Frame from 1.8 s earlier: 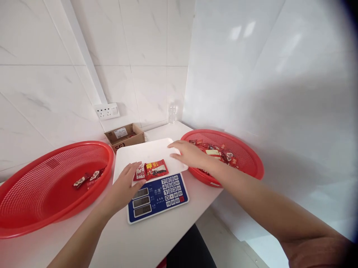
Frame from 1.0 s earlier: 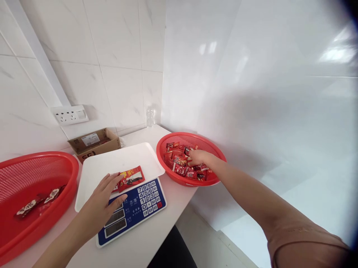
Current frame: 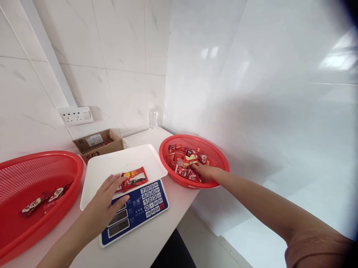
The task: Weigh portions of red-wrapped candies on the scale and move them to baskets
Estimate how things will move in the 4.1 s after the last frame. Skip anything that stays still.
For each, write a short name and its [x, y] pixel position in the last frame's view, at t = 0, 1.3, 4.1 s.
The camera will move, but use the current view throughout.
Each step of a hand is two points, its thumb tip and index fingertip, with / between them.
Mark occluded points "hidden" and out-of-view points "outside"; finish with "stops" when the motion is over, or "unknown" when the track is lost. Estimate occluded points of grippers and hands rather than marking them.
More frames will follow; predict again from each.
left hand: [125, 192]/[125, 177] [114, 166]/[115, 169] outside
right hand: [203, 183]/[191, 169] [122, 166]/[122, 167] unknown

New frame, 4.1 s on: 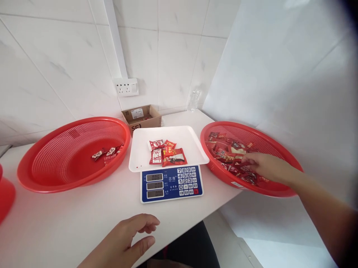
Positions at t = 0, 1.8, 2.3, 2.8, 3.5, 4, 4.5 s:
red plastic basket: [5, 197] hidden [59, 186] [65, 176] [74, 161] stops
large red and yellow snack packet: [174, 157] [174, 157] [174, 157] [174, 157] [174, 157] [174, 157] [171, 150]
red and white candy packet: [156, 157] [156, 157] [156, 157] [156, 157] [160, 153] [129, 162] [85, 175]

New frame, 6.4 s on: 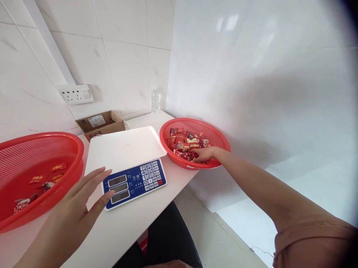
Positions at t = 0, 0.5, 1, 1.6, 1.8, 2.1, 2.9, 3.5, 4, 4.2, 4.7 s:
red candy with white dots: hidden hidden [193, 136] [116, 150] [108, 156] [109, 155] [111, 151] [111, 151] [111, 155] [112, 156] [113, 159]
large red packet with white label: hidden hidden hidden hidden hidden hidden hidden [190, 124] [127, 145] stops
left hand: [112, 191]/[111, 171] [116, 199]/[114, 180] [132, 176]/[131, 167] [114, 147]/[116, 146] [108, 151]/[107, 147] [126, 157]/[125, 147] [135, 155]/[138, 149] [141, 154]/[139, 144] [126, 145]/[124, 145] [115, 139]/[111, 140] [118, 160]/[118, 157]
right hand: [192, 165]/[190, 152] [190, 154]/[191, 153] [200, 139]/[198, 136] [129, 153]/[125, 147] [134, 152]/[128, 147] [137, 148]/[132, 142] [193, 150]/[187, 137] [187, 131]/[186, 120] [124, 143]/[123, 132] [125, 137]/[124, 131] [128, 151]/[128, 136]

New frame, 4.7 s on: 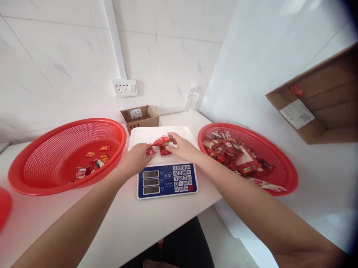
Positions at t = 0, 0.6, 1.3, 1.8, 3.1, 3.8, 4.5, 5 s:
red candy with white dots: [150, 151] [144, 148] [160, 154] [157, 155] stops
small red candy with gold print: [165, 150] [177, 146] [173, 157] stops
dark red candy packet: hidden hidden hidden hidden [246, 136] [167, 149] [151, 144] [158, 145]
small bright red candy packet: hidden hidden hidden hidden [253, 125] [174, 136] [187, 141] [192, 143]
left hand: [155, 154]/[154, 150] [149, 150]/[147, 145] [163, 154]/[162, 144] [154, 170]/[152, 159] [171, 179]/[171, 171] [167, 146]/[165, 133] [157, 144]/[156, 140] [158, 147]/[158, 140]
right hand: [165, 147]/[166, 132] [180, 148]/[171, 134] [174, 154]/[169, 149] [235, 150]/[233, 141] [251, 126]/[246, 121] [171, 137]/[169, 130] [183, 142]/[181, 137] [190, 147]/[189, 140]

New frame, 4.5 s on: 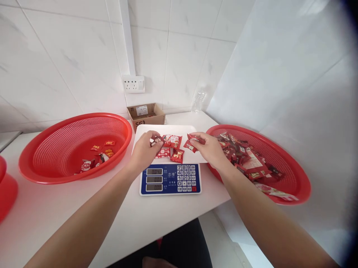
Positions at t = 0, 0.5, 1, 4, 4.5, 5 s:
red plastic basket: [6, 190] [6, 190] [6, 190] [6, 190] [68, 161] [80, 150]
dark red candy packet: [157, 139] [164, 141] [157, 147] stops
small bright red candy packet: [194, 139] [198, 142] [188, 185] hidden hidden hidden
left hand: [163, 140]/[162, 136] [163, 143]/[164, 136] [167, 190]/[169, 182] outside [37, 149]/[33, 144] [47, 139]/[41, 131]
right hand: [189, 140]/[187, 135] [197, 145]/[195, 138] [186, 187]/[182, 182] unknown

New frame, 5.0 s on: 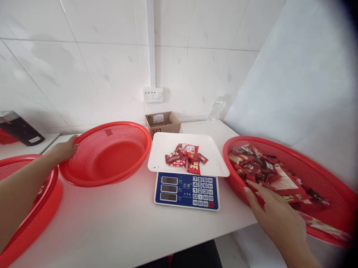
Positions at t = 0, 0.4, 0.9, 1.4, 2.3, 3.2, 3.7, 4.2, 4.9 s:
red candy with white dots: [177, 162] [177, 162] [177, 162] [177, 162] [177, 162] [177, 162] [177, 162] [177, 162] [163, 147]
large red packet with white label: [187, 151] [187, 151] [187, 149] [194, 145] [201, 148] [124, 138] [115, 157] stops
dark red candy packet: [172, 157] [172, 157] [172, 157] [172, 157] [172, 157] [172, 157] [178, 157] [142, 140] hidden
left hand: [82, 142]/[78, 136] [116, 134]/[112, 126] [188, 156]/[186, 152] [187, 127]/[185, 133] [196, 144]/[202, 136] [124, 134]/[125, 133] [180, 160]/[182, 157] [145, 144]/[146, 137] [162, 147]/[163, 146]
right hand: [247, 190]/[249, 183] [237, 178]/[233, 169] [194, 155]/[191, 154] [209, 134]/[202, 134] [216, 137]/[215, 141] [200, 161]/[196, 155] [191, 168]/[189, 159] [187, 162]/[184, 156] [189, 153]/[187, 144]

